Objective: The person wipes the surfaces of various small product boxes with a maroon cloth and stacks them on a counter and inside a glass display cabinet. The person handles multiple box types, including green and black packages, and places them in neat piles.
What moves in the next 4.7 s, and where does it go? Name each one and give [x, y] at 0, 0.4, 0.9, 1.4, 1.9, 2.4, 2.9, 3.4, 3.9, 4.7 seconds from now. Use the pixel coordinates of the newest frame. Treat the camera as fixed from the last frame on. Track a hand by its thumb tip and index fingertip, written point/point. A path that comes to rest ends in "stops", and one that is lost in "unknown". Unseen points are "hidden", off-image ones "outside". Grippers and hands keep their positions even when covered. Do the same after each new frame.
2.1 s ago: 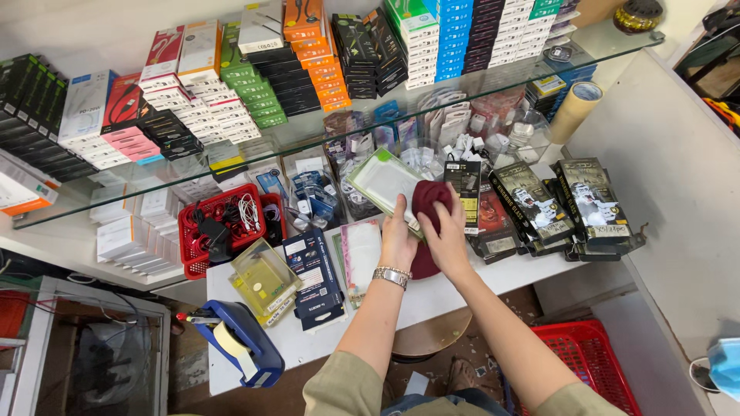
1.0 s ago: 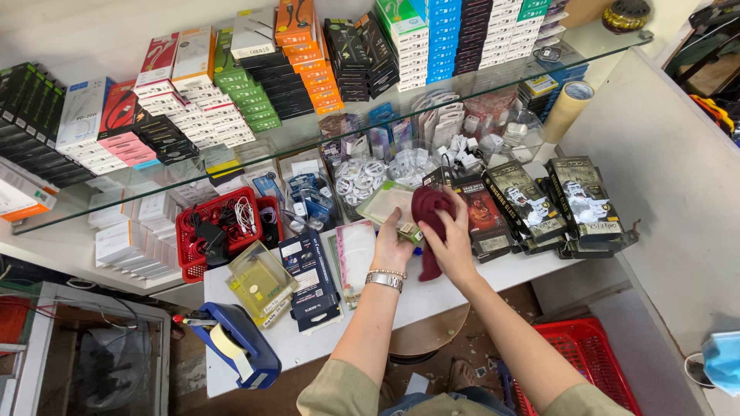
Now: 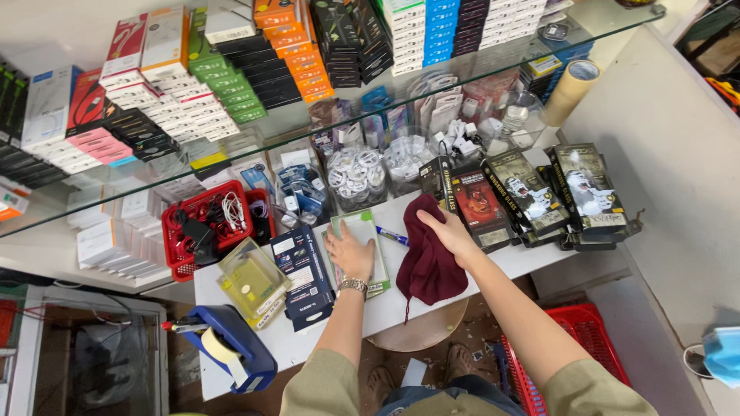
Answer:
maroon cloth: [428, 254] [504, 246] [499, 233] [491, 220] [527, 209] [430, 225] [388, 237] [409, 228] [408, 272] [425, 260]
green-edged clear phone case box: [360, 248] [357, 253] [357, 253] [357, 253] [357, 253] [365, 248] [355, 248] [355, 248] [364, 247] [337, 246]
pink-edged phone case packs: [331, 261] [331, 261] [331, 261] [331, 261] [331, 261] [331, 261] [331, 261] [331, 261] [341, 246] [335, 279]
black box with yellow labels: [438, 185] [451, 193] [456, 181] [448, 182] [471, 181] [477, 192] stops
left hand: [373, 244]/[340, 223] [435, 216]/[421, 212] [454, 227]/[433, 204] [456, 226]/[431, 192] [501, 228]/[493, 193] [372, 219]/[369, 210] [292, 282]/[287, 281] [327, 234]/[325, 231] [353, 255]/[335, 255] [356, 244]/[342, 223]
right hand: [421, 214]/[419, 212] [527, 198]/[511, 203] [516, 191]/[504, 196] [501, 175]/[492, 182] [515, 165]/[509, 171] [417, 187]/[412, 195] [364, 198]/[366, 205] [397, 179]/[399, 187] [375, 245]/[386, 241] [405, 228]/[431, 206]

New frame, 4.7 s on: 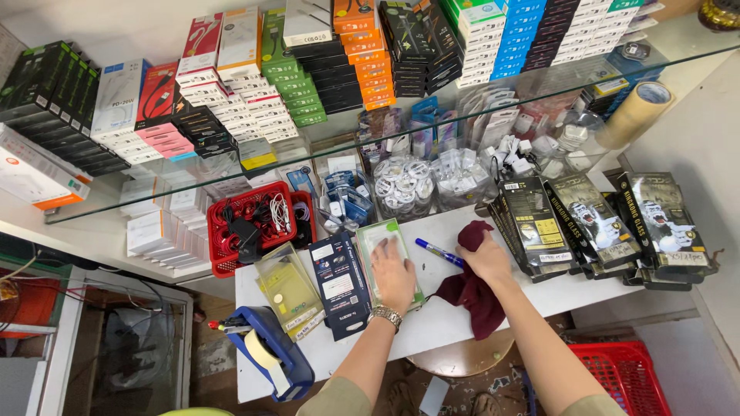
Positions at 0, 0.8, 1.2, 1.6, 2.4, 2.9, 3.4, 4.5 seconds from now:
maroon cloth: [474, 287] [412, 265] [444, 275] [490, 283] [625, 318] [695, 298] [736, 291] [531, 289]
blue marker pen: [439, 253] [362, 255] [351, 264] [348, 282] stops
black gorilla screen protector box: [666, 222] [666, 222] [666, 222] [666, 222] [666, 222] [666, 222] [667, 226] [498, 273]
left hand: [406, 264]/[393, 240] [363, 257]/[361, 255] [358, 275]/[336, 268] [441, 231]/[438, 227] [540, 239]/[522, 227] [628, 238]/[613, 240] [646, 237]/[634, 245] [480, 250]/[479, 248]
right hand: [455, 251]/[484, 230] [392, 268]/[407, 236] [424, 260]/[445, 233] [489, 275]/[501, 253] [660, 286]/[635, 280] [734, 268]/[722, 264] outside [509, 283]/[507, 259]

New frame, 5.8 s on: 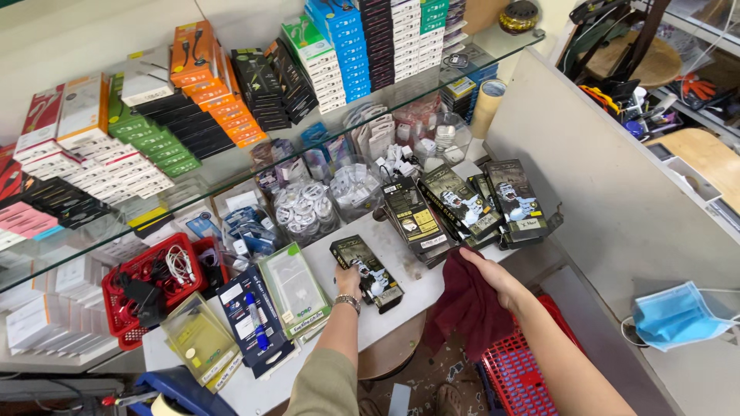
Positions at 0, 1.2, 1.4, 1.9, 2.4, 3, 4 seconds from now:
maroon cloth: [466, 303] [542, 247] [550, 231] [564, 262] [544, 250] [446, 309] [426, 245]
black gorilla boxes labeled X Max: [515, 200] [515, 200] [522, 185] [506, 205] [505, 232] [433, 241] [378, 256]
left hand: [358, 264]/[351, 258] [517, 220]/[517, 225] [527, 209]/[526, 215] [507, 206]/[508, 209] [501, 230]/[506, 230] [437, 238]/[397, 224] [353, 248]/[360, 251]
right hand: [464, 250]/[454, 268] [555, 206]/[552, 208] [557, 198]/[565, 193] [573, 220]/[574, 215] [569, 221]/[540, 218] [464, 221]/[437, 225] [421, 211]/[426, 206]

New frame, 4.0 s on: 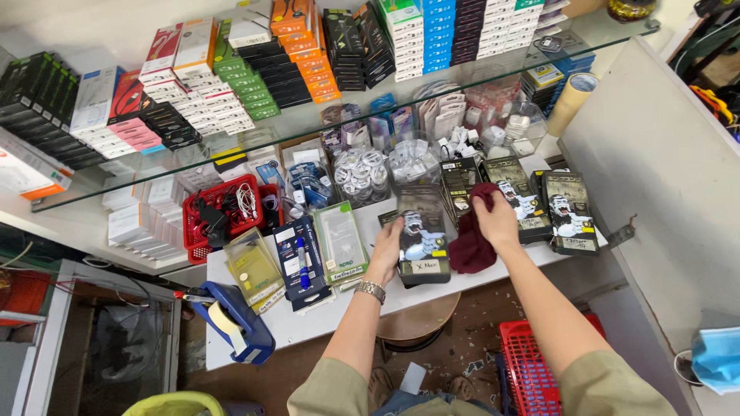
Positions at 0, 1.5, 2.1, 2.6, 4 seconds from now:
maroon cloth: [474, 233] [584, 278] [619, 282] [520, 238] [595, 287]
black gorilla screen protector box: [569, 211] [565, 215] [581, 221] [508, 220] [417, 248]
left hand: [400, 221]/[406, 225] [548, 250]/[546, 254] [578, 212]/[576, 215] [499, 223]/[489, 224] [526, 232]/[524, 231]
right hand: [476, 198]/[483, 194] [602, 249]/[604, 250] [643, 252]/[634, 246] [514, 252]/[525, 231] [600, 256]/[610, 251]

